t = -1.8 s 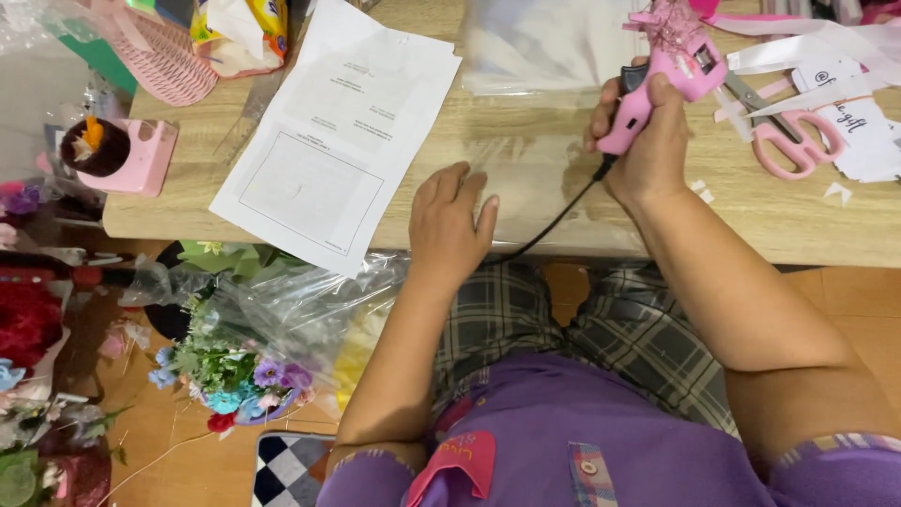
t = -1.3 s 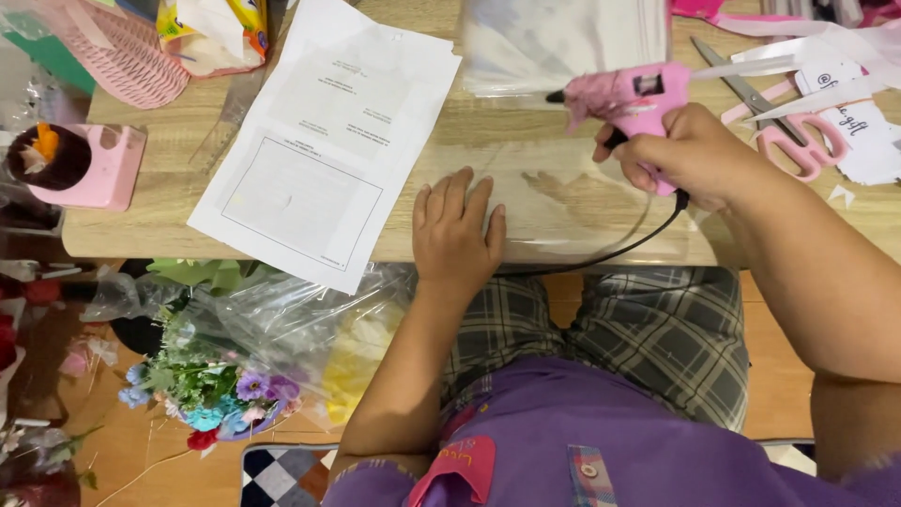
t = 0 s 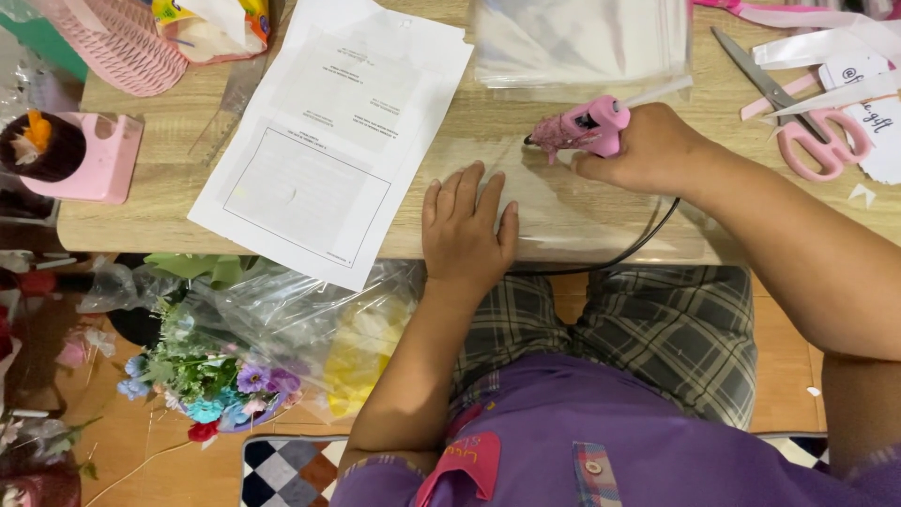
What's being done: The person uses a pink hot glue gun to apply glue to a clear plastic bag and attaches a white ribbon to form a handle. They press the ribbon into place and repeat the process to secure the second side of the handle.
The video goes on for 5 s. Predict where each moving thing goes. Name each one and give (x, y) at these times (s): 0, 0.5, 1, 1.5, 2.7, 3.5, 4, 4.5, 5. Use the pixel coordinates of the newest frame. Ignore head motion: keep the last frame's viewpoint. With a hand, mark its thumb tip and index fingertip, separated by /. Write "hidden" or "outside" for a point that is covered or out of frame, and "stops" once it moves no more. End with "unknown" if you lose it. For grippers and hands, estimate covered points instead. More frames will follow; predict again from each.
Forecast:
right hand: (574, 168)/(587, 151) (573, 175)/(592, 150) (580, 195)/(596, 165) (581, 170)/(590, 165) (576, 166)/(605, 171) (578, 176)/(586, 152) (581, 165)/(596, 162) (583, 179)/(599, 181) (581, 167)/(598, 163)

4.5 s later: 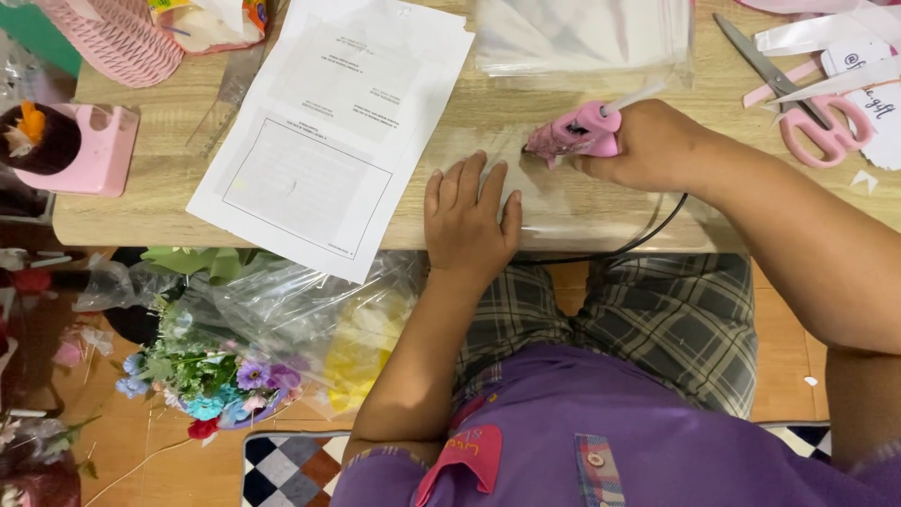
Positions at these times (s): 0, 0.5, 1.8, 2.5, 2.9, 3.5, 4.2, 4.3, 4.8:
pink hot glue gun: (580, 134) (587, 117) (627, 120) (630, 117) (629, 124) (627, 129) (631, 118) (636, 107) (579, 116)
right hand: (582, 166)/(598, 168) (581, 154)/(597, 150) (610, 174)/(623, 135) (613, 150)/(613, 132) (611, 157)/(619, 148) (611, 179)/(633, 152) (609, 154)/(628, 144) (614, 145)/(637, 145) (565, 158)/(571, 134)

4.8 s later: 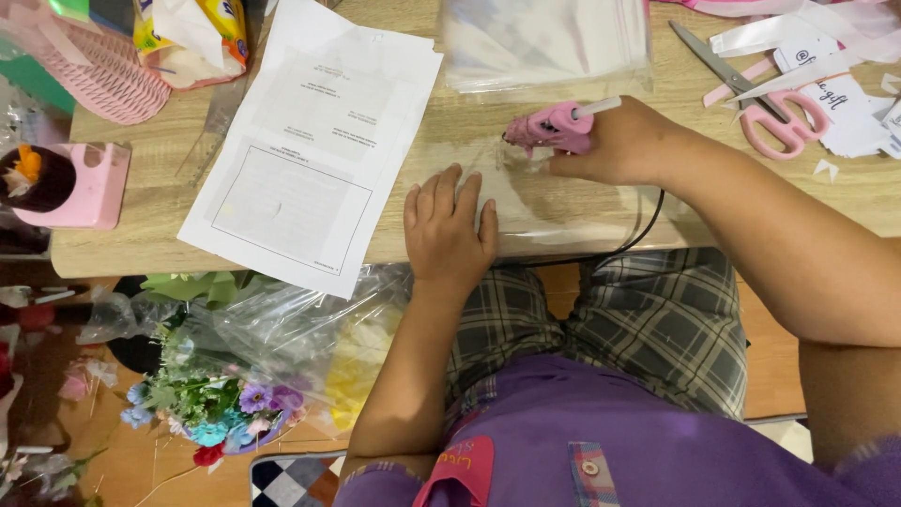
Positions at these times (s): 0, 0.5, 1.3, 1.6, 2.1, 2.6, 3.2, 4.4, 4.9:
pink hot glue gun: (553, 130) (554, 128) (619, 134) (608, 138) (340, 116) (230, 178) (259, 171) stops
left hand: (488, 201)/(477, 177) (492, 203)/(478, 176) (498, 193)/(499, 175) (590, 212)/(571, 190) (356, 209)/(349, 197) (225, 235)/(233, 242) (501, 217)/(493, 194) (499, 183)/(497, 169) (500, 181)/(498, 170)
right hand: (544, 170)/(550, 146) (556, 178)/(562, 137) (613, 164)/(612, 134) (595, 174)/(597, 139) (569, 201)/(572, 150) (578, 182)/(572, 155) (607, 167)/(604, 157) unknown

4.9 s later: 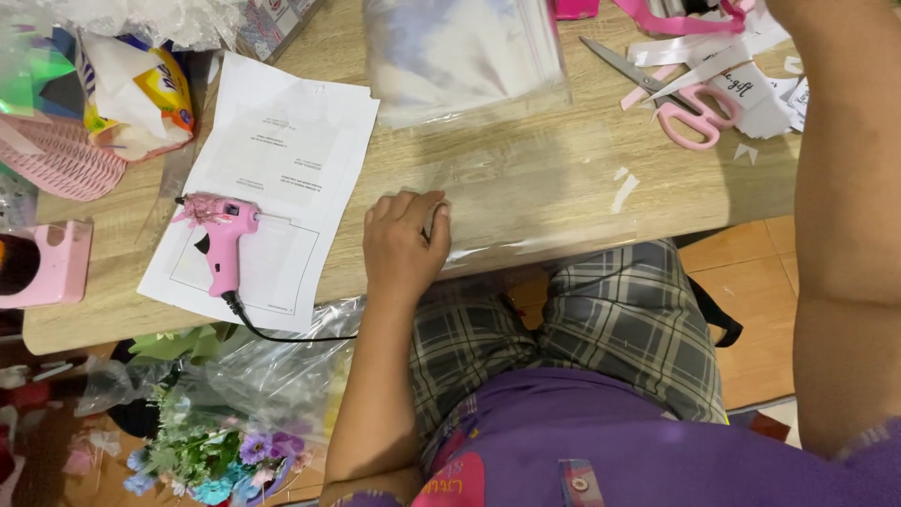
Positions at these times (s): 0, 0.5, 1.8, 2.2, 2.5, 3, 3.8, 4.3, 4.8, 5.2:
white ribbon strip: hidden (606, 22) (453, 172) (453, 172) (451, 163) (456, 100) (461, 98) (462, 98) (461, 109) (462, 109)
left hand: (444, 209)/(442, 199) (442, 213)/(442, 195) (446, 200)/(445, 181) (454, 202)/(450, 184) (455, 202)/(449, 184) (454, 197)/(450, 176) stops

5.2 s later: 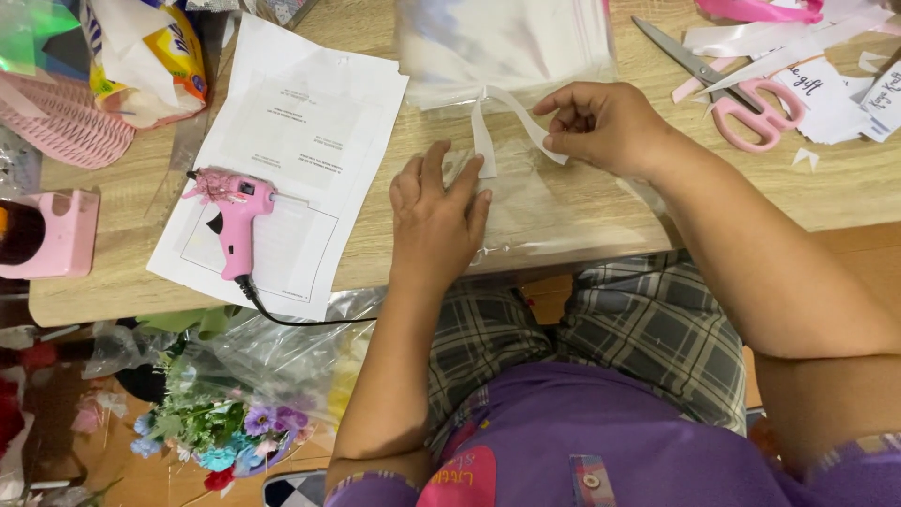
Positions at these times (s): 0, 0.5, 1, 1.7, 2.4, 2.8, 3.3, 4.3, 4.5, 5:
right hand: (545, 144)/(538, 116) (540, 150)/(539, 124) (533, 147)/(546, 139) (537, 150)/(543, 123) (518, 152)/(519, 145) (533, 150)/(532, 144) (542, 144)/(536, 141) (536, 165)/(546, 146) (539, 175)/(538, 136) (547, 181)/(537, 132)

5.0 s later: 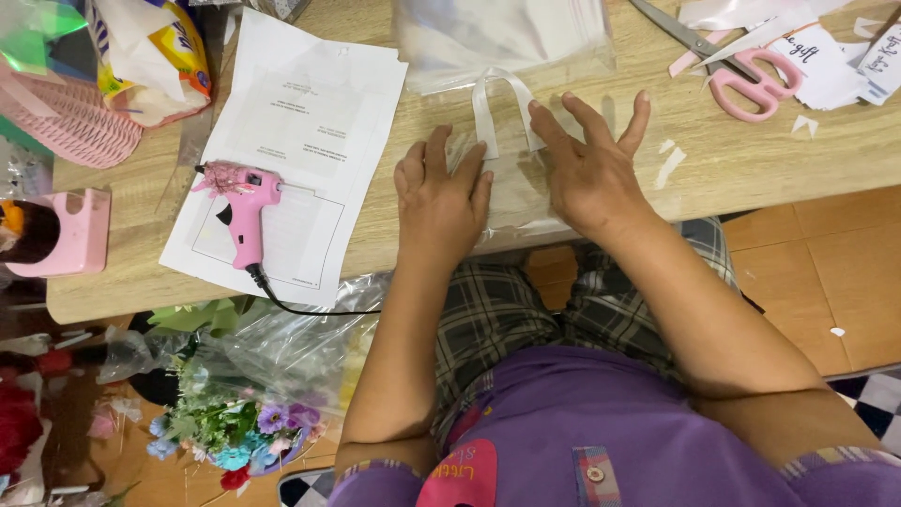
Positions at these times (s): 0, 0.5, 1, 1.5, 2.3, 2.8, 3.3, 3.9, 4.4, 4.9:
white ribbon strip: (497, 73) (491, 82) (483, 79) stops
left hand: (487, 174)/(482, 150) (491, 181)/(474, 165) (496, 175)/(469, 142) (501, 178)/(471, 130) (505, 179)/(471, 132) (507, 179)/(470, 128) (504, 179)/(471, 125) (495, 174)/(475, 127) (510, 181)/(471, 123) (513, 180)/(473, 131)
right hand: (548, 159)/(536, 109) (504, 174)/(526, 122) (491, 190)/(519, 126) (488, 198)/(518, 114) (487, 203)/(513, 118) (488, 205)/(518, 112) (492, 201)/(516, 103) (493, 196)/(523, 98) (485, 200)/(519, 117) (486, 202)/(516, 127)

